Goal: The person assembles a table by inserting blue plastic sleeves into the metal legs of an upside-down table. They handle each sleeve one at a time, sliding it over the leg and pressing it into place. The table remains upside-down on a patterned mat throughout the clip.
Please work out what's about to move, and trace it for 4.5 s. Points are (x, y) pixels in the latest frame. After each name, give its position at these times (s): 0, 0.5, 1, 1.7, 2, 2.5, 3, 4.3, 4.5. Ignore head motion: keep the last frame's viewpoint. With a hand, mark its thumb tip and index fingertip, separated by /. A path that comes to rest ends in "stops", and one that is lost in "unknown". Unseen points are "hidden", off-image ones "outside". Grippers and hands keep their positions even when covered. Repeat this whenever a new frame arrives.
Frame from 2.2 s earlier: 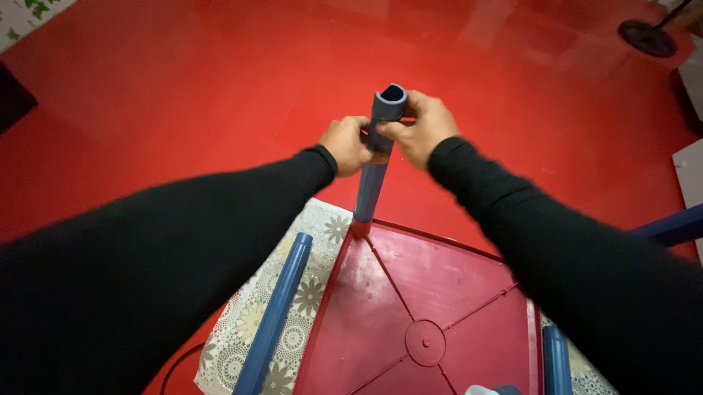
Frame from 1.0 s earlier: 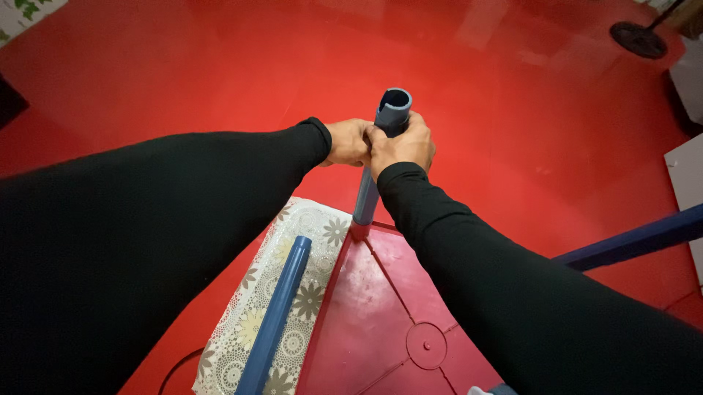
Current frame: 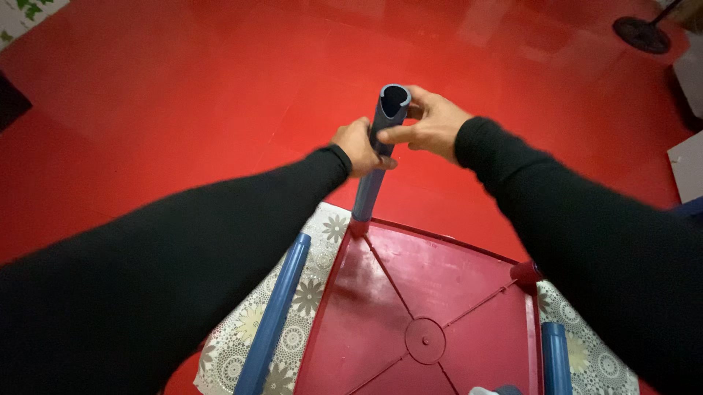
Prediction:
blue plastic table leg with notched end: (378, 158) (375, 175) (377, 169) (382, 159) (380, 160) (376, 177) (379, 160) (376, 179) (375, 174)
left hand: (393, 167)/(371, 139) (371, 169)/(373, 163) (383, 160)/(385, 155) (399, 156)/(375, 142) (380, 175)/(377, 162) (381, 172)/(383, 163) (392, 169)/(374, 155) (370, 178)/(380, 166) (376, 175)/(382, 161)
right hand: (384, 135)/(391, 101) (367, 122)/(414, 108) (372, 125)/(392, 118) (391, 130)/(389, 103) (366, 131)/(420, 100) (370, 134)/(388, 133) (380, 138)/(381, 122) (370, 134)/(387, 131) (369, 135)/(385, 132)

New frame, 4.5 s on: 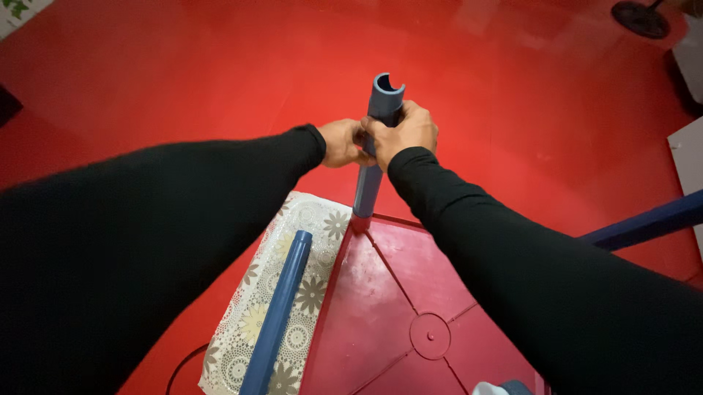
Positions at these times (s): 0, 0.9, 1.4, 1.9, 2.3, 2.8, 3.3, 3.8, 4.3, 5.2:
blue plastic table leg with notched end: (372, 162) (381, 147) (377, 162) (381, 154) (385, 145) (384, 145) (385, 162) (388, 155) (390, 154) (386, 149)
left hand: (373, 164)/(379, 150) (388, 165)/(368, 146) (369, 163)/(383, 141) (387, 147)/(382, 129) (399, 142)/(375, 130) (390, 157)/(360, 99) (383, 148)/(390, 139) (390, 144)/(392, 126) (399, 145)/(390, 118) (400, 139)/(403, 112)
right hand: (365, 123)/(382, 119) (376, 133)/(388, 109) (369, 118)/(393, 114) (377, 118)/(394, 111) (398, 122)/(389, 106) (386, 111)/(435, 59) (374, 107)/(416, 86) (384, 107)/(407, 98) (383, 105)/(404, 81) (379, 104)/(411, 91)

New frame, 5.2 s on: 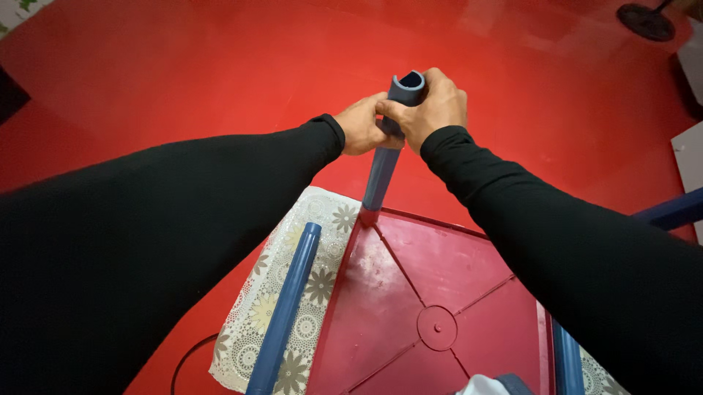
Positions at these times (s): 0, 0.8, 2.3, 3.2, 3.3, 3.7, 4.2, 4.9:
blue plastic table leg with notched end: (388, 151) (391, 149) (376, 144) stops
blue plastic table leg: (286, 311) (286, 311) (286, 311) (286, 311) (286, 311) (286, 311) (286, 311) (273, 332)
left hand: (402, 142)/(405, 115) (394, 141)/(403, 125) (377, 236)/(355, 184) (339, 282)/(314, 227) (327, 283)/(301, 230) (284, 300)/(251, 252) (291, 340)/(263, 304) (303, 375)/(283, 363)
right hand: (381, 107)/(413, 94) (386, 102)/(417, 93) (386, 232)/(414, 175) (353, 271)/(370, 210) (339, 270)/(354, 209) (297, 279)/(313, 222) (292, 298)/(320, 266) (301, 316)/(330, 311)

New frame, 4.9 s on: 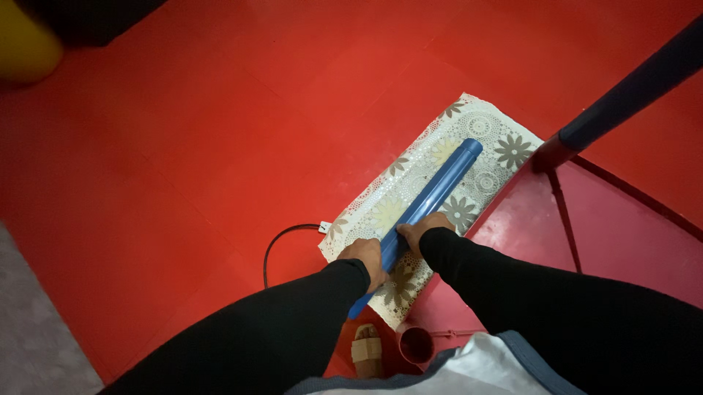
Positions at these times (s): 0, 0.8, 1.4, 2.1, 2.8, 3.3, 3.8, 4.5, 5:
blue plastic table leg: (411, 225) (451, 129) (572, 64) (548, 124) (466, 237) (458, 276) (455, 293) (452, 299) (443, 313)
left hand: (387, 278)/(370, 259) (411, 209)/(393, 179) (475, 214)/(458, 153) (526, 156)/(558, 30) (510, 235)/(507, 167) (495, 263)/(496, 195) (494, 276)/(493, 209) (483, 278)/(472, 215) (464, 289)/(462, 243)
right hand: (397, 228)/(424, 238) (433, 124)/(458, 122) (551, 67)/(578, 48) (518, 174)/(556, 115) (507, 234)/(561, 89) (464, 241)/(504, 159) (454, 255)/(490, 175) (452, 264)/(490, 191) (436, 277)/(479, 217)

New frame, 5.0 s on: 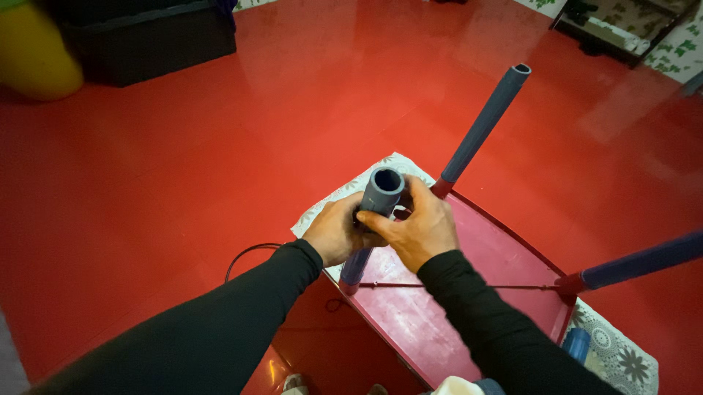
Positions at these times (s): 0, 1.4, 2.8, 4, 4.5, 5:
left hand: (385, 243)/(383, 216) (397, 223)/(370, 215) (394, 233)/(368, 226) (365, 246)/(379, 226) (386, 226)/(377, 215) (363, 246)/(369, 235)
right hand: (363, 216)/(386, 186) (385, 218)/(366, 194) (388, 218)/(369, 192) (351, 203)/(376, 197) (387, 224)/(364, 195) (375, 226)/(358, 179)

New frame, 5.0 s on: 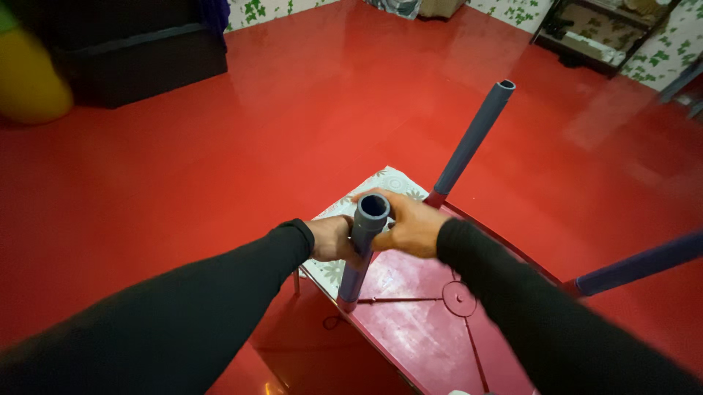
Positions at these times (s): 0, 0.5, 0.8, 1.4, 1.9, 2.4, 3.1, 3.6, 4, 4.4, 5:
left hand: (358, 267)/(363, 255) (350, 268)/(363, 254) (351, 269)/(363, 253) (385, 265)/(363, 241) (352, 268)/(364, 253) (346, 268)/(350, 259) (384, 270)/(361, 248) (356, 268)/(367, 248) (351, 272)/(361, 260) (369, 270)/(364, 247) (363, 265)/(368, 233)
right hand: (370, 249)/(352, 202) (345, 229)/(373, 210) (347, 234)/(369, 214) (382, 245)/(362, 220) (355, 244)/(375, 190) (347, 232)/(367, 219) (380, 253)/(357, 223) (358, 249)/(375, 189) (343, 233)/(368, 223) (360, 243)/(361, 220) (376, 243)/(357, 204)

